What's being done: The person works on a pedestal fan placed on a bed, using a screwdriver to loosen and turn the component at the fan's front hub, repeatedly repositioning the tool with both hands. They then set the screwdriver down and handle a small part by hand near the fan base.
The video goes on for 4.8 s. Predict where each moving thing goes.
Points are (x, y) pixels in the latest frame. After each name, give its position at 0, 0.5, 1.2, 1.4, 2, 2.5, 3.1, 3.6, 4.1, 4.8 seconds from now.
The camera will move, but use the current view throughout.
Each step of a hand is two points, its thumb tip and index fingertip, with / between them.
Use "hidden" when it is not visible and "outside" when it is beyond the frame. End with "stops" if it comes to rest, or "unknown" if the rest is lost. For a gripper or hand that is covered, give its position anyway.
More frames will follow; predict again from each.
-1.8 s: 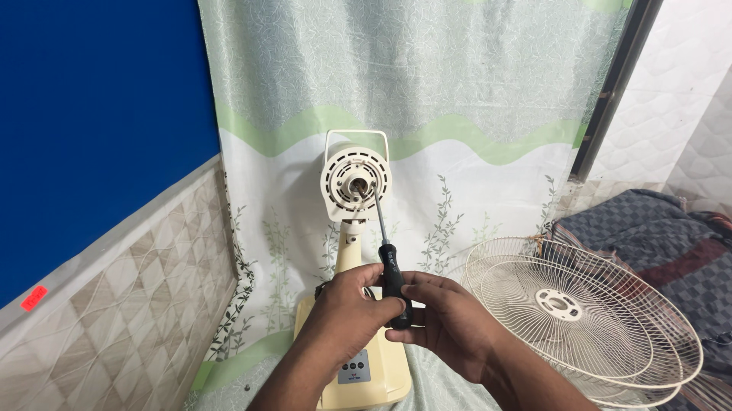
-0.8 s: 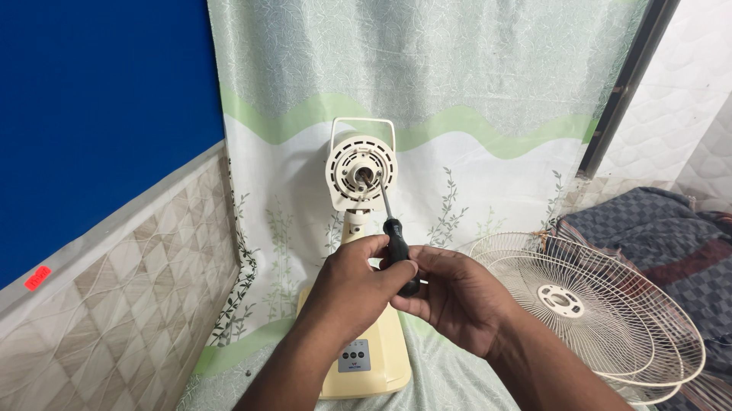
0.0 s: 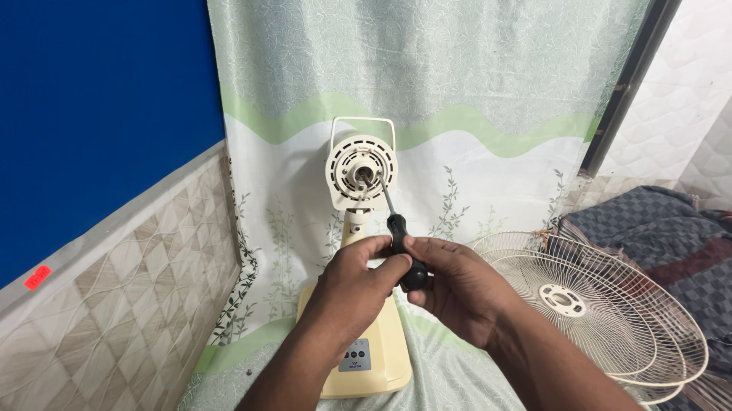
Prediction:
left hand: (408, 257)/(401, 251) (433, 271)/(389, 242) (416, 248)/(425, 253) (416, 251)/(419, 253) (421, 241)/(398, 236) (409, 242)/(411, 242) (405, 245)/(412, 253) (397, 238)/(411, 255) stops
right hand: (414, 241)/(401, 248) (417, 232)/(399, 247) (433, 264)/(407, 232) (428, 264)/(412, 225) (430, 247)/(419, 224) (425, 264)/(431, 226) (429, 260)/(440, 218) (415, 270)/(421, 225) (418, 269)/(428, 218) (415, 268)/(426, 216)

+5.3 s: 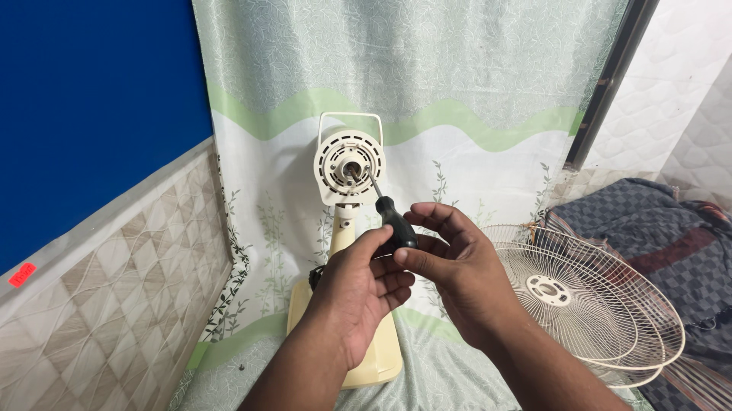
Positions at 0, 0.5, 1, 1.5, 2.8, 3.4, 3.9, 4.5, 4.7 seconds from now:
right hand: (403, 259)/(411, 213) (400, 261)/(406, 219) (392, 261)/(394, 222) (391, 262)/(391, 220) (389, 253)/(390, 214) stops

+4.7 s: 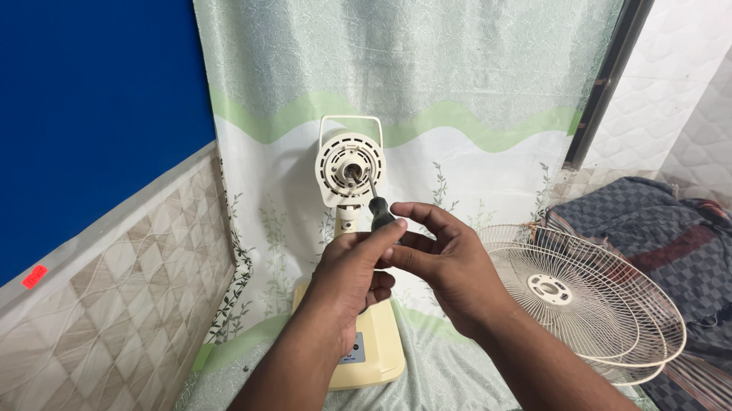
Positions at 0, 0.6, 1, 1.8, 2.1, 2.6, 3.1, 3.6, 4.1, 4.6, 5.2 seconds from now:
left hand: (393, 224)/(391, 246) (397, 228)/(393, 248) (393, 228)/(388, 245) (392, 224)/(405, 243) (391, 217)/(412, 242) (387, 223)/(403, 241) (404, 231)/(398, 248) (400, 227)/(400, 254) (392, 225)/(399, 251) (388, 229)/(396, 250) (393, 230)/(393, 255)
right hand: (390, 253)/(392, 212) (393, 263)/(397, 214) (399, 260)/(402, 210) (399, 253)/(398, 206) (397, 265)/(406, 231) (403, 267)/(407, 228) (398, 274)/(414, 224) (398, 272)/(408, 226) (394, 274)/(400, 228) (391, 275)/(397, 226) (392, 273)/(403, 222)

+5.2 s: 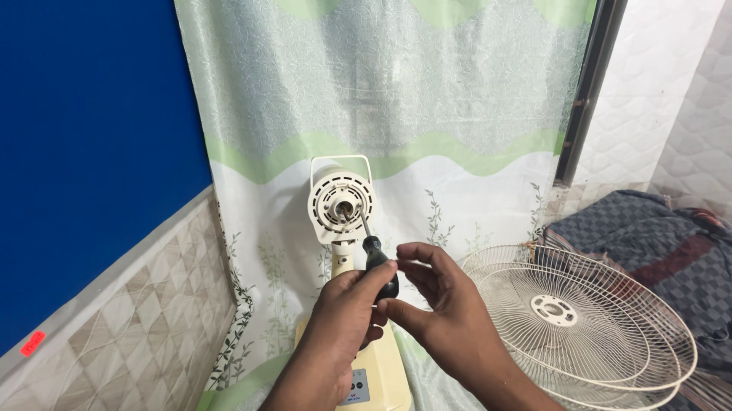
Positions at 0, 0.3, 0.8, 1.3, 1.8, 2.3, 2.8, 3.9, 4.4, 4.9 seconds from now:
left hand: (386, 266)/(389, 290) (380, 260)/(388, 290) (369, 272)/(388, 281) (379, 279)/(394, 291) (394, 281)/(386, 292) (396, 278)/(385, 293) (393, 279)/(388, 296) (379, 276)/(394, 295) (385, 277)/(394, 291) (386, 276)/(392, 295)
right hand: (388, 310)/(397, 256) (391, 307)/(396, 262) (389, 309)/(392, 268) (392, 319)/(396, 269) (392, 315)/(400, 260) (395, 313)/(399, 267) (397, 315)/(398, 271) (396, 309)/(396, 273) (395, 309)/(396, 272) (390, 315)/(395, 265)

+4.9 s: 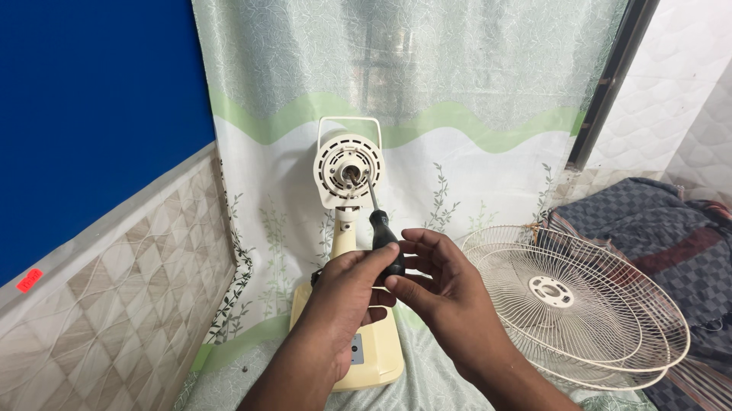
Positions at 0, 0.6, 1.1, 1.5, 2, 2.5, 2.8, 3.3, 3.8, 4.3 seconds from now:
black-handled screwdriver: (381, 228) (383, 231) (383, 230) (383, 231) (382, 231) (382, 237) (385, 244) (398, 262) (410, 295) (414, 328)
left hand: (390, 245)/(395, 265) (400, 251)/(394, 269) (402, 252)/(391, 270) (384, 245)/(395, 273) (386, 247)/(392, 274) (391, 262)/(397, 287) (396, 272)/(401, 296) (412, 292)/(411, 314) (423, 337)/(412, 356) (425, 373)/(416, 378)
right hand: (391, 284)/(400, 236) (393, 291)/(402, 240) (394, 292)/(402, 243) (396, 288)/(403, 239) (395, 285)/(402, 234) (395, 294)/(394, 244) (398, 304)/(397, 255) (408, 323)/(406, 273) (415, 363)/(419, 311) (420, 397)/(421, 345)

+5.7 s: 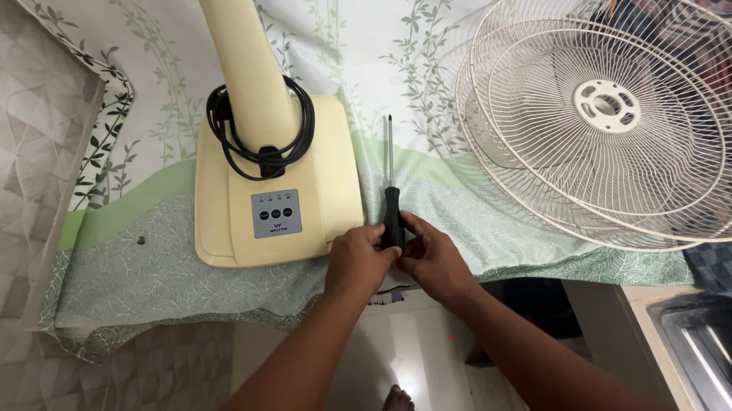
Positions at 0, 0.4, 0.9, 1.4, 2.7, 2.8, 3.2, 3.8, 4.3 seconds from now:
left hand: (396, 251)/(380, 225) (400, 250)/(382, 226) (398, 241)/(385, 231) (398, 237)/(381, 232) (389, 277)/(376, 251) (380, 280)/(369, 259) (362, 241)/(351, 219) (342, 50)/(326, 6) outside
right hand: (397, 262)/(401, 213) (399, 259)/(401, 216) (399, 252)/(401, 212) (397, 247)/(400, 209) (416, 246)/(418, 211) (417, 246)/(420, 212) (424, 238)/(426, 212) (378, 57)/(374, 31) outside

